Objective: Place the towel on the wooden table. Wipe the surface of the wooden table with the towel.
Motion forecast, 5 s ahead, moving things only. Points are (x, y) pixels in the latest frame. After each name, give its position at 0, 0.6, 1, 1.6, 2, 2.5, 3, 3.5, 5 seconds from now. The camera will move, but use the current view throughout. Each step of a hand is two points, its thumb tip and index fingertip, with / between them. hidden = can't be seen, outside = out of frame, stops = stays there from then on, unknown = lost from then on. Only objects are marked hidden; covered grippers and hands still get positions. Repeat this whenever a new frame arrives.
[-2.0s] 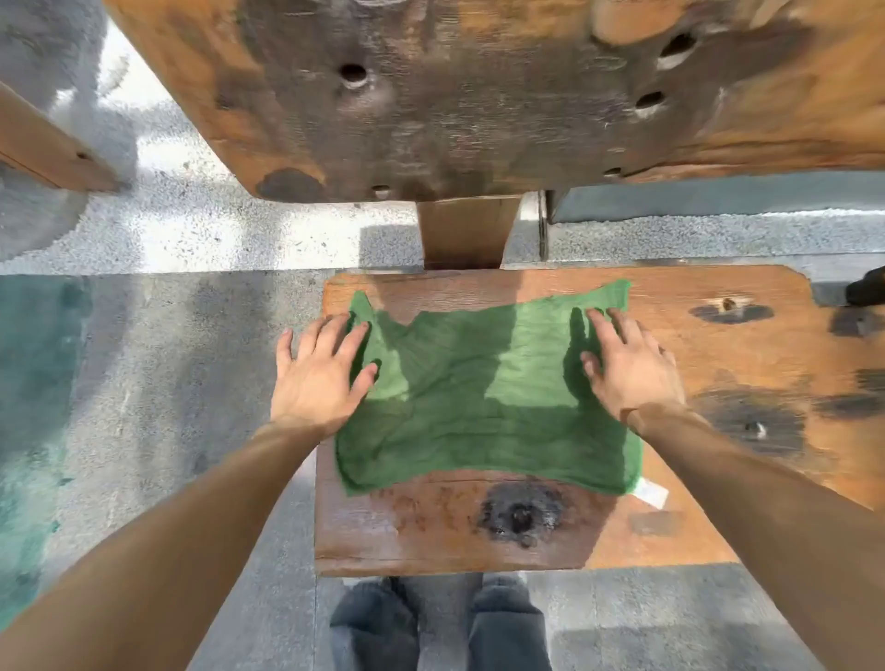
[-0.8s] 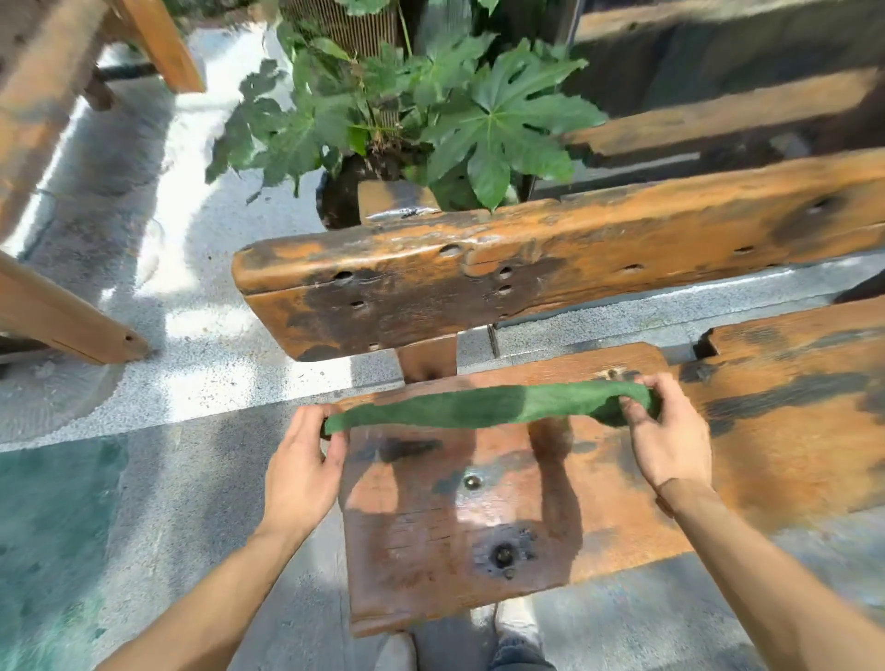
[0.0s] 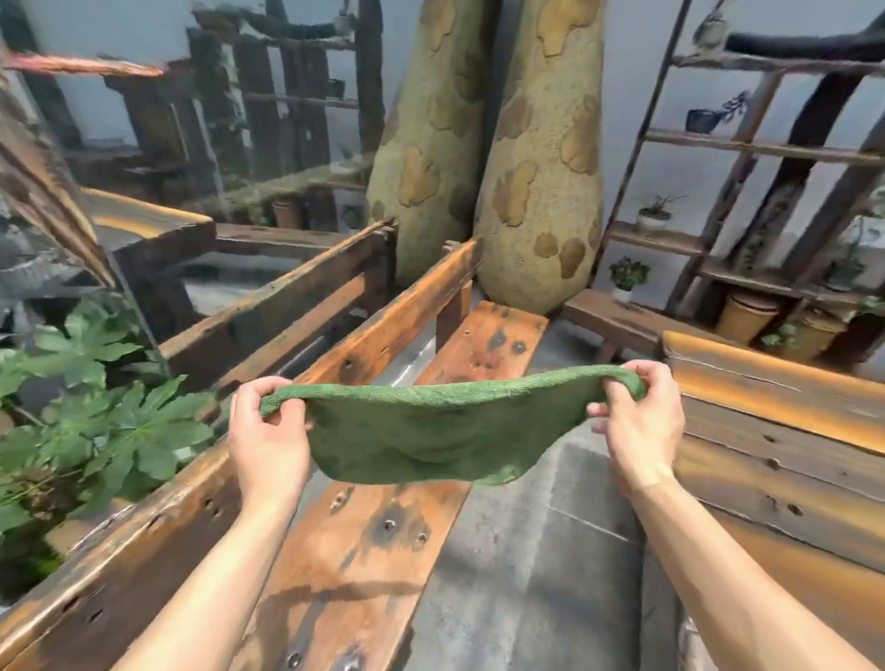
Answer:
green towel: (449, 433) (850, 600) outside outside outside outside (806, 613) (786, 501) (764, 383)
left hand: (290, 399)/(292, 381) (669, 482)/(673, 467) (759, 602)/(765, 589) (739, 580)/(741, 568) (737, 571)/(717, 545) outside/(785, 663) (804, 610)/(762, 571) (781, 484)/(757, 456) (754, 381)/(741, 367)
right hand: (620, 382)/(621, 371) outside outside outside outside outside (870, 624)/(881, 599) (832, 496)/(846, 482) (795, 391)/(802, 385)

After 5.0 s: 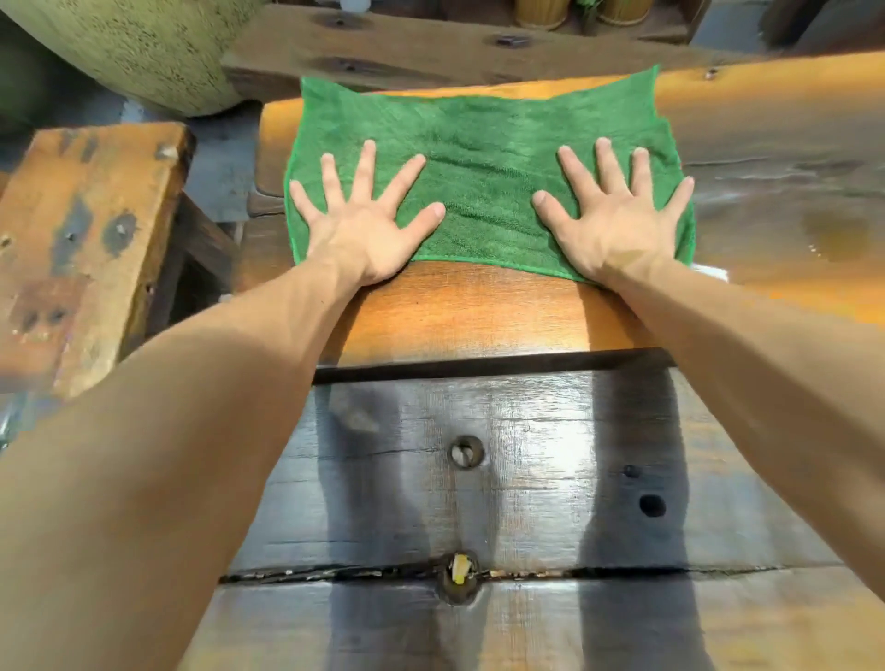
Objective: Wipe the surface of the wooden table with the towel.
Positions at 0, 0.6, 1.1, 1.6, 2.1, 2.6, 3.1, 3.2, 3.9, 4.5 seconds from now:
green towel: (488, 180) (480, 505) outside outside outside outside outside outside (698, 426) (635, 156)
left hand: (442, 206)/(420, 159) (405, 608)/(373, 493) outside outside outside outside outside outside (655, 395)/(602, 318) (613, 122)/(568, 88)
right hand: (540, 195)/(565, 152) (557, 560)/(600, 458) outside outside outside outside outside outside (766, 364)/(788, 290) (697, 124)/(715, 82)

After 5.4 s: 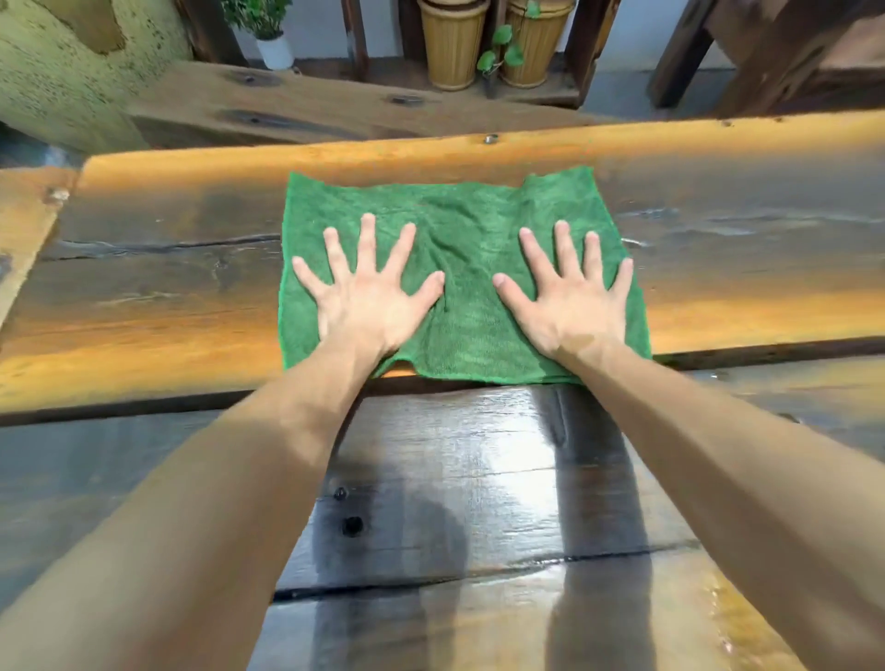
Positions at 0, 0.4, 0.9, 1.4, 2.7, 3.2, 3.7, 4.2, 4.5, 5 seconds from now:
green towel: (463, 279) (476, 478) outside outside outside (659, 565) (591, 298) (566, 162) (578, 182) (635, 345)
left hand: (439, 275)/(409, 227) (450, 481)/(407, 399) outside outside outside (633, 565)/(562, 471) (579, 278)/(529, 229) (549, 150)/(510, 124) (560, 175)/(527, 143) (619, 353)/(569, 297)
right hand: (500, 278)/(526, 231) (518, 486)/(551, 401) outside outside outside (711, 505)/(750, 432) (638, 253)/(662, 208) (608, 139)/(627, 113) (619, 166)/(632, 137) (677, 347)/(692, 287)

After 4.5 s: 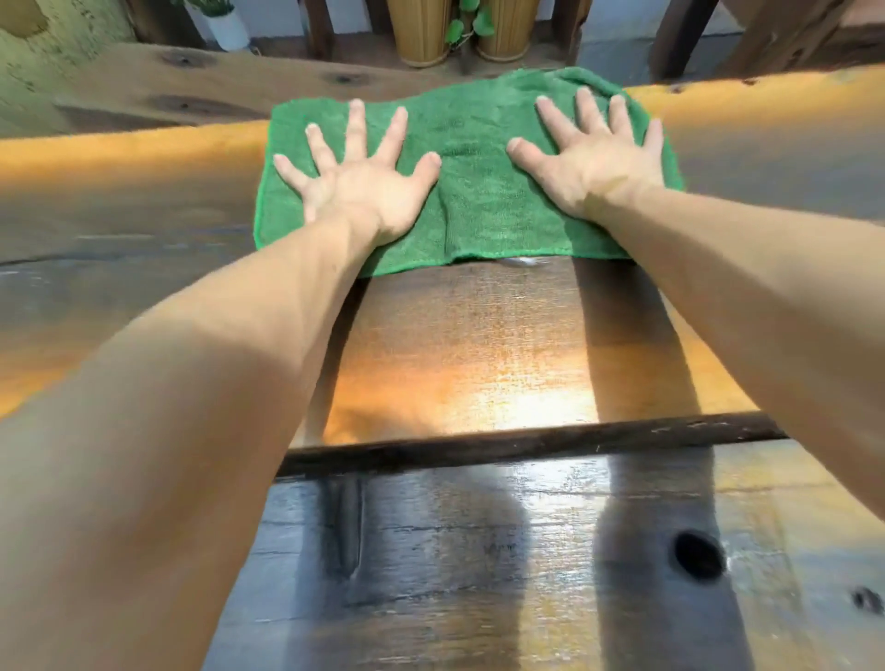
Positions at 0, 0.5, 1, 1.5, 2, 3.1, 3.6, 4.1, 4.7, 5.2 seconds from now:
green towel: (470, 172) (490, 412) outside hidden hidden outside (723, 507) (613, 173) (633, 216) outside
left hand: (435, 164)/(401, 122) (456, 428)/(403, 340) outside unknown
right hand: (516, 150)/(545, 110) (539, 421)/(582, 325) outside unknown

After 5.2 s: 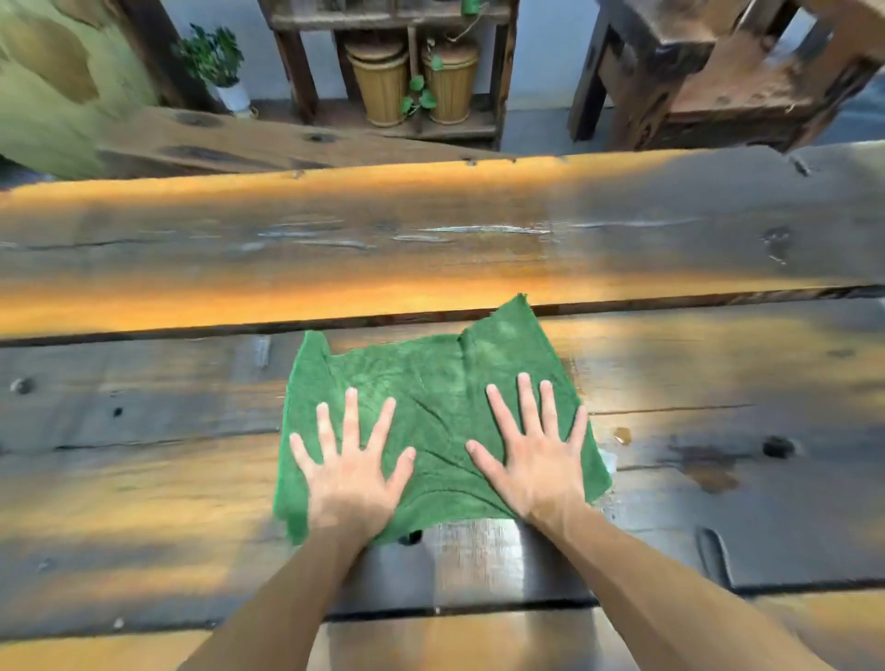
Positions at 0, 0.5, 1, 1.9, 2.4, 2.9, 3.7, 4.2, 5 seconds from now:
green towel: (440, 426) outside outside outside (550, 503) (544, 295) (549, 222) (583, 380) outside
left hand: (407, 459)/(384, 415) outside outside outside (515, 478)/(496, 429) (519, 272)/(503, 245) (536, 208)/(520, 186) (572, 398)/(548, 357) outside
right hand: (471, 449)/(494, 397) outside outside outside (602, 456)/(632, 409) (586, 266)/(604, 235) (576, 207)/(583, 185) (604, 391)/(606, 356) outside

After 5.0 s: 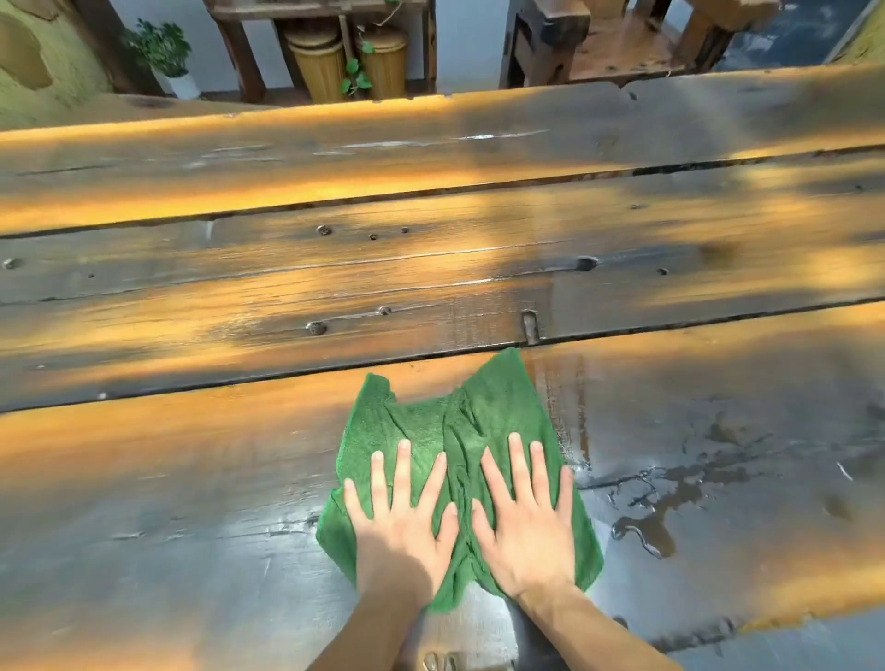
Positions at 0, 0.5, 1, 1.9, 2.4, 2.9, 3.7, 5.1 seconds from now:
green towel: (462, 484) (477, 604) (523, 583) (538, 298) (512, 208) (519, 205) (531, 200) (587, 585)
left hand: (445, 508)/(435, 472) (442, 655)/(427, 600) (499, 563)/(474, 521) (519, 283)/(499, 256) (499, 186)/(486, 164) unknown
right hand: (478, 512)/(490, 463) (534, 650)/(563, 578) (583, 543)/(607, 493) (561, 267)/(577, 236) (532, 174)/(544, 153) unknown

